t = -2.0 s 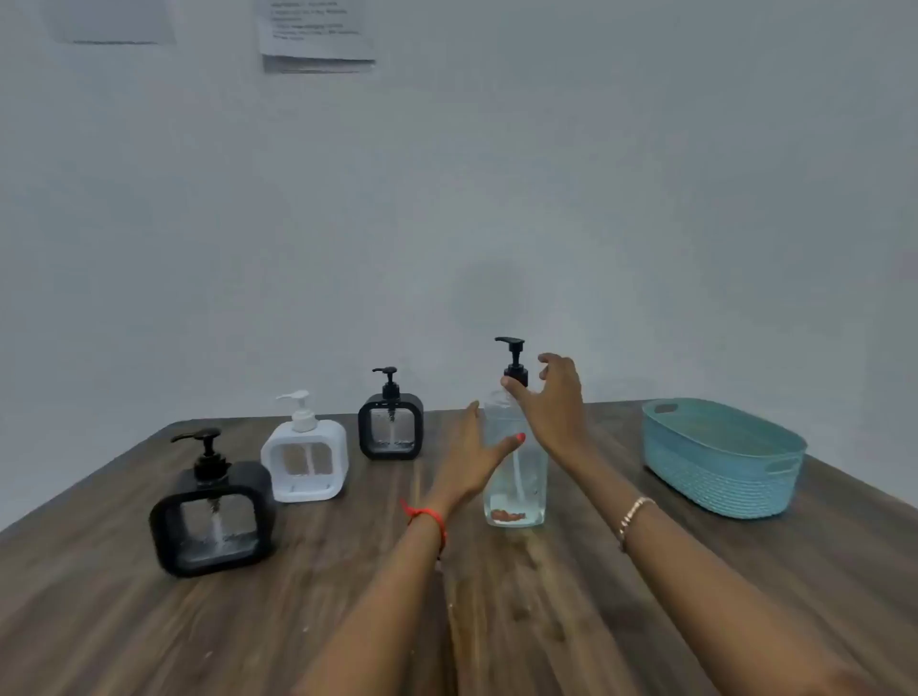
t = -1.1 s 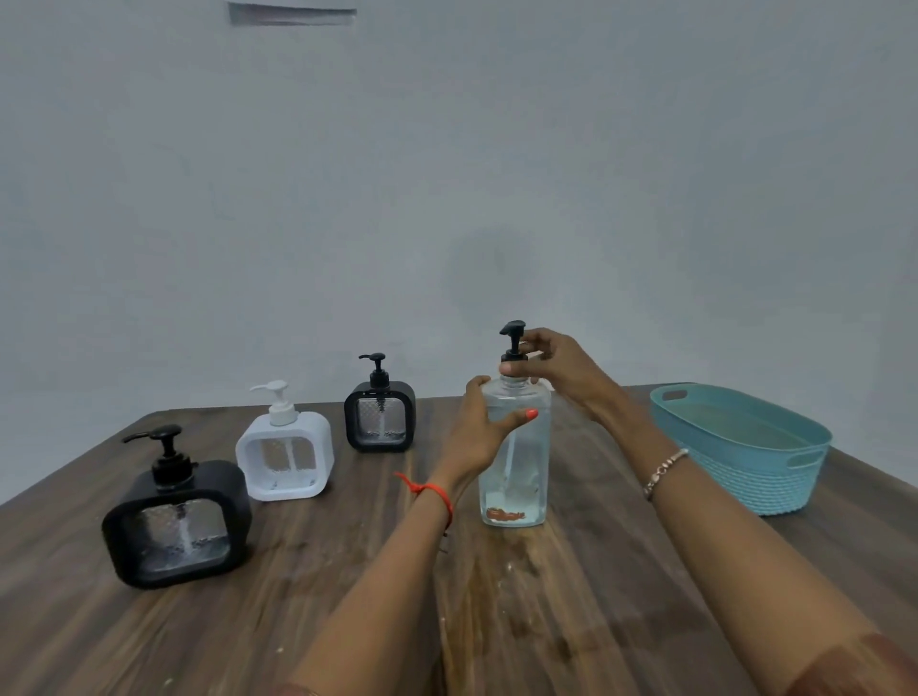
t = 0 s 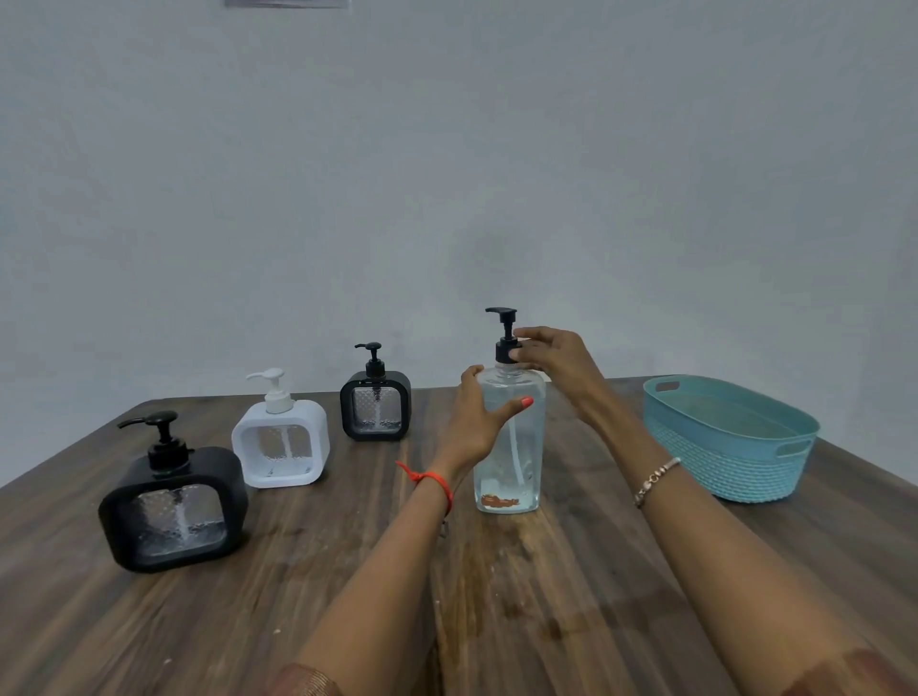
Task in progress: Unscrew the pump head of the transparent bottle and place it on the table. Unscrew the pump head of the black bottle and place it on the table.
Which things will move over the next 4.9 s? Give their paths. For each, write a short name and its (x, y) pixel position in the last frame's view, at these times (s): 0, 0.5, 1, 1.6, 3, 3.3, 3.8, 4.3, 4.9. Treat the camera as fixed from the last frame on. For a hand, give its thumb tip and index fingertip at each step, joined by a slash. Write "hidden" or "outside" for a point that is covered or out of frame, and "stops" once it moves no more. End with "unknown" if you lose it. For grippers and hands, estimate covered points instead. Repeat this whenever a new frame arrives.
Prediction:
black pump head with long white tube: (508, 349) (518, 326) (542, 273) (596, 217) (593, 494) (578, 537) (527, 575) stops
black square bottle with clear window: (174, 509) (174, 509) (174, 509) (174, 509) (174, 509) (174, 509) (174, 509) (205, 513) (340, 482)
black pump head with short tube: (168, 451) (168, 451) (168, 451) (168, 451) (168, 451) (168, 451) (168, 451) (207, 443) (339, 401)
left hand: (529, 394)/(489, 365) (530, 396)/(485, 366) (529, 396)/(486, 364) (529, 398)/(484, 366) (461, 429)/(414, 386) (410, 453)/(381, 406) (205, 459)/(132, 418) (205, 492)/(185, 466) (338, 453)/(326, 430)
right hand: (510, 356)/(513, 339) (510, 332)/(508, 320) (524, 275)/(529, 268) (568, 216)/(578, 215) (612, 515)/(569, 478) (591, 541)/(552, 500) (330, 476)/(322, 464) (164, 459)/(189, 458) (309, 422)/(329, 424)

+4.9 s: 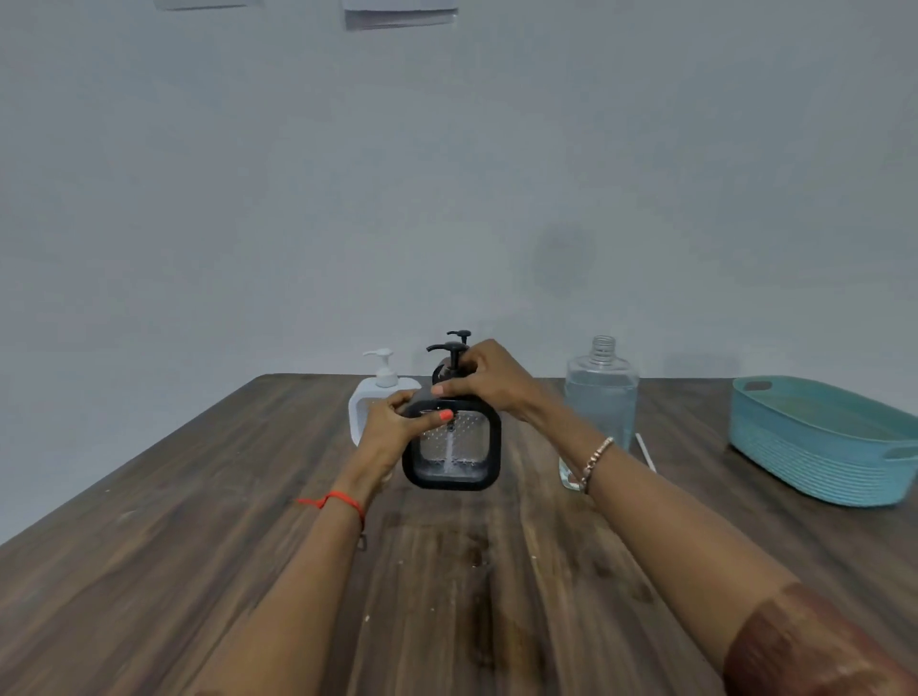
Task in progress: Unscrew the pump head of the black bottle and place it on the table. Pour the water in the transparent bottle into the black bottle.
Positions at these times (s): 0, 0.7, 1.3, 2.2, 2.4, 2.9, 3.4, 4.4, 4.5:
tall transparent bottle: (600, 419) (600, 419) (600, 419) (600, 419) (600, 419) (600, 419) (600, 419) (607, 402) (609, 399)
black square bottle with clear window: (452, 443) (464, 434) (455, 432) (424, 443) (423, 434) (460, 425) (500, 410) (497, 389) (496, 389)
black pump head with short tube: (453, 375) (469, 364) (459, 363) (513, 339) (503, 442) (500, 512) stops
left hand: (449, 420)/(439, 399) (469, 407)/(448, 386) (459, 408)/(435, 388) (431, 415)/(402, 402) (428, 404)/(393, 397) (458, 402)/(429, 386) (498, 391)/(466, 369) (517, 379)/(479, 350) (520, 376)/(480, 351)
right hand: (429, 390)/(445, 393) (463, 383)/(473, 361) (439, 375)/(456, 380) (500, 356)/(512, 324) (501, 456)/(492, 437) (518, 508)/(497, 498) (591, 400)/(633, 357) (567, 407)/(596, 348) (567, 406)/(592, 345)

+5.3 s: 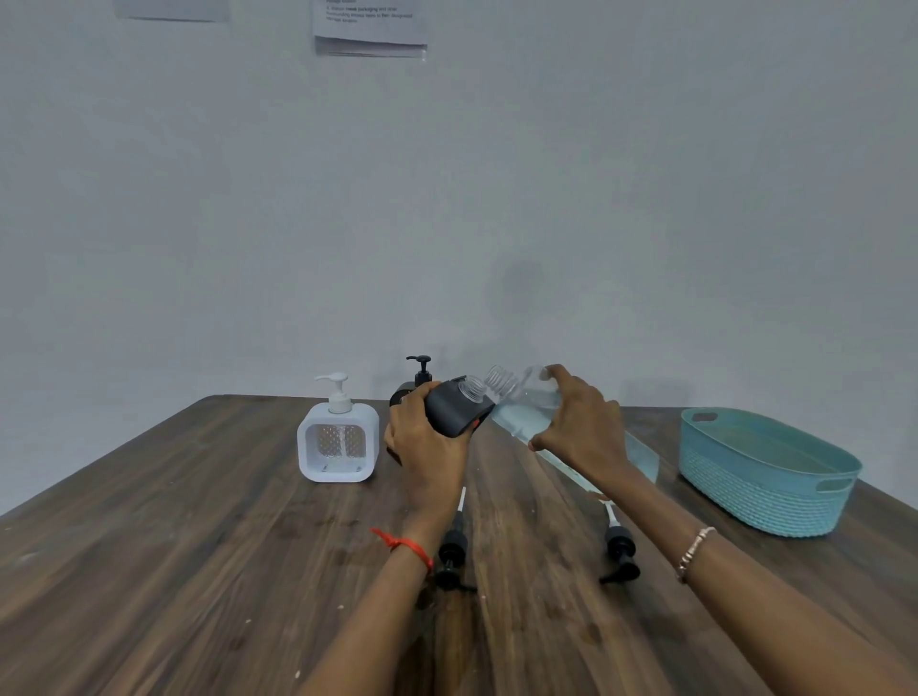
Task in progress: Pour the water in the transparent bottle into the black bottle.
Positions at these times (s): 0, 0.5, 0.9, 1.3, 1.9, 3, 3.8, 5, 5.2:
tall transparent bottle: (569, 432) (575, 430) (576, 425) (577, 416) (581, 413) (585, 408) (583, 411) (576, 409) (576, 408)
black square bottle with clear window: (445, 420) (449, 425) (448, 428) (447, 429) (448, 433) (445, 437) (444, 445) (436, 448) (435, 447)
left hand: (483, 410)/(437, 382) (490, 414)/(443, 383) (488, 418)/(444, 387) (486, 421)/(436, 391) (487, 419)/(435, 391) (477, 421)/(426, 392) (475, 428)/(422, 403) (466, 428)/(416, 400) (463, 426)/(414, 401)
right hand: (525, 442)/(542, 373) (540, 436)/(544, 371) (544, 426)/(540, 365) (547, 426)/(536, 361) (552, 427)/(536, 360) (550, 431)/(532, 357) (545, 435)/(528, 360) (536, 433)/(517, 359) (535, 434)/(516, 359)

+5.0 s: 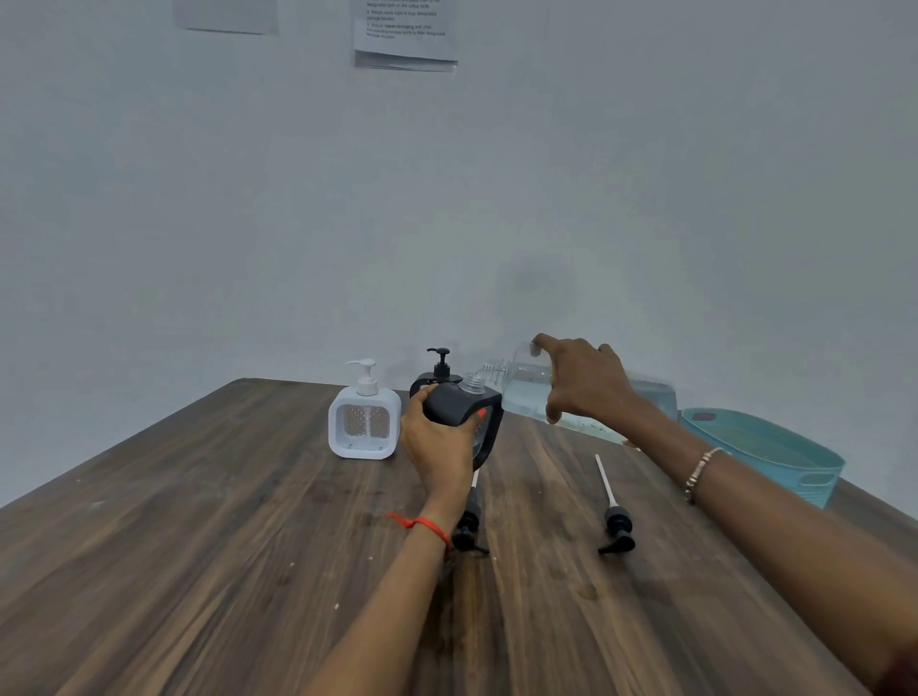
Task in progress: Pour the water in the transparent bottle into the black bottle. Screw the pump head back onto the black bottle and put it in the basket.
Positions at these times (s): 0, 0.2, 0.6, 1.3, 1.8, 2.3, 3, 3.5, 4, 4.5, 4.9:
tall transparent bottle: (584, 395) (583, 394) (582, 394) (571, 406) (547, 417) (546, 441) stops
black square bottle with clear window: (459, 423) (458, 423) (457, 424) (451, 429) (449, 440) (443, 445) (438, 439) (427, 437) (421, 434) (448, 442) (452, 444)
black pump head with short tube: (468, 521) (468, 521) (468, 521) (468, 521) (468, 521) (468, 521) (468, 521) (469, 522) (529, 320) (485, 298) (483, 297)
left hand: (486, 407)/(443, 382) (484, 406)/(441, 382) (485, 407)/(440, 384) (474, 409)/(433, 386) (460, 415)/(422, 396) (447, 423)/(419, 404) (439, 423)/(417, 401) (428, 419)/(402, 398) (422, 418)/(400, 392) (445, 428)/(428, 397) (450, 430)/(430, 397)
right hand: (547, 415)/(532, 350) (546, 416)/(532, 350) (546, 416)/(531, 350) (535, 425)/(525, 361) (518, 416)/(544, 368) (529, 439)/(544, 401) (538, 406)/(579, 369) (477, 514)/(444, 506) (521, 339)/(517, 323) (479, 311)/(475, 300) (476, 306)/(472, 299)

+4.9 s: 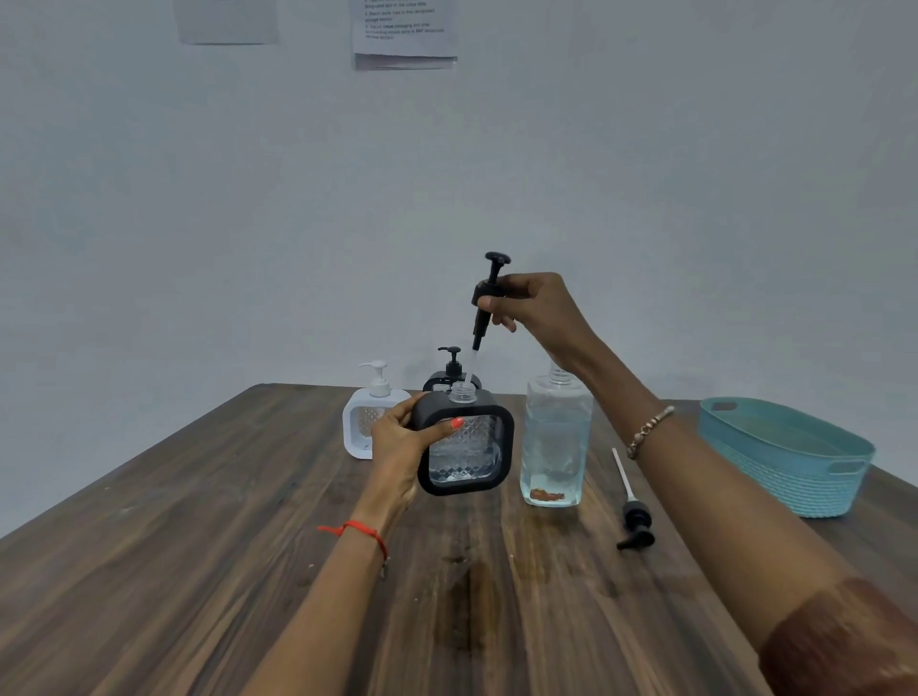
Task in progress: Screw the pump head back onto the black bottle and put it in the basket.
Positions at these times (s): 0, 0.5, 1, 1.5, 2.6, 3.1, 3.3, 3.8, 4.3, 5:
black square bottle with clear window: (463, 443) (475, 445) (466, 437) (467, 439) (467, 443) (468, 435) (467, 434) (467, 434) (467, 439) (502, 426)
black pump head with short tube: (488, 294) (473, 344) (463, 370) (462, 373) (466, 377) (471, 370) (470, 371) (472, 369) (468, 374) (507, 361)
left hand: (461, 429)/(440, 396) (472, 427)/(450, 396) (461, 418)/(440, 387) (461, 422)/(441, 390) (463, 425)/(446, 392) (464, 418)/(445, 384) (469, 417)/(446, 383) (466, 416)/(447, 381) (464, 422)/(448, 387) (507, 407)/(477, 372)
right hand: (481, 304)/(476, 297) (465, 352)/(459, 338) (456, 384)/(457, 371) (461, 386)/(466, 354) (447, 388)/(464, 370) (459, 387)/(458, 362) (453, 381)/(458, 366) (461, 382)/(457, 362) (450, 385)/(457, 368) (522, 418)/(525, 368)

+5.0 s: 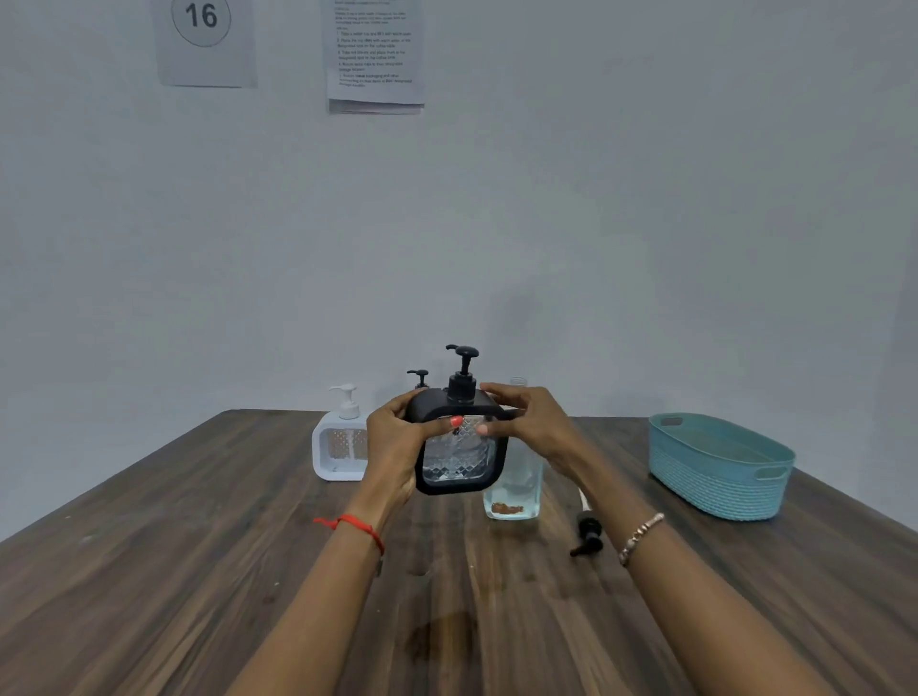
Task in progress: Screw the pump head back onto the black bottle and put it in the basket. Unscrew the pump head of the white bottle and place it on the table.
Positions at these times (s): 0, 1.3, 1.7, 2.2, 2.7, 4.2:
black square bottle with clear window: (459, 442) (738, 421) (725, 443) (732, 453) (733, 453) (703, 446)
black pump head with short tube: (462, 382) (744, 377) (731, 408) (736, 424) (738, 428) (718, 419)
left hand: (462, 423)/(436, 392) (729, 419)/(702, 397) (720, 447)/(703, 433) (729, 443)/(711, 455) (724, 445)/(707, 437) (671, 416)/(657, 404)
right hand: (477, 433)/(480, 388) (773, 409)/(767, 390) (761, 439)/(753, 420) (775, 455)/(757, 442) (771, 447)/(766, 455) (724, 425)/(721, 415)

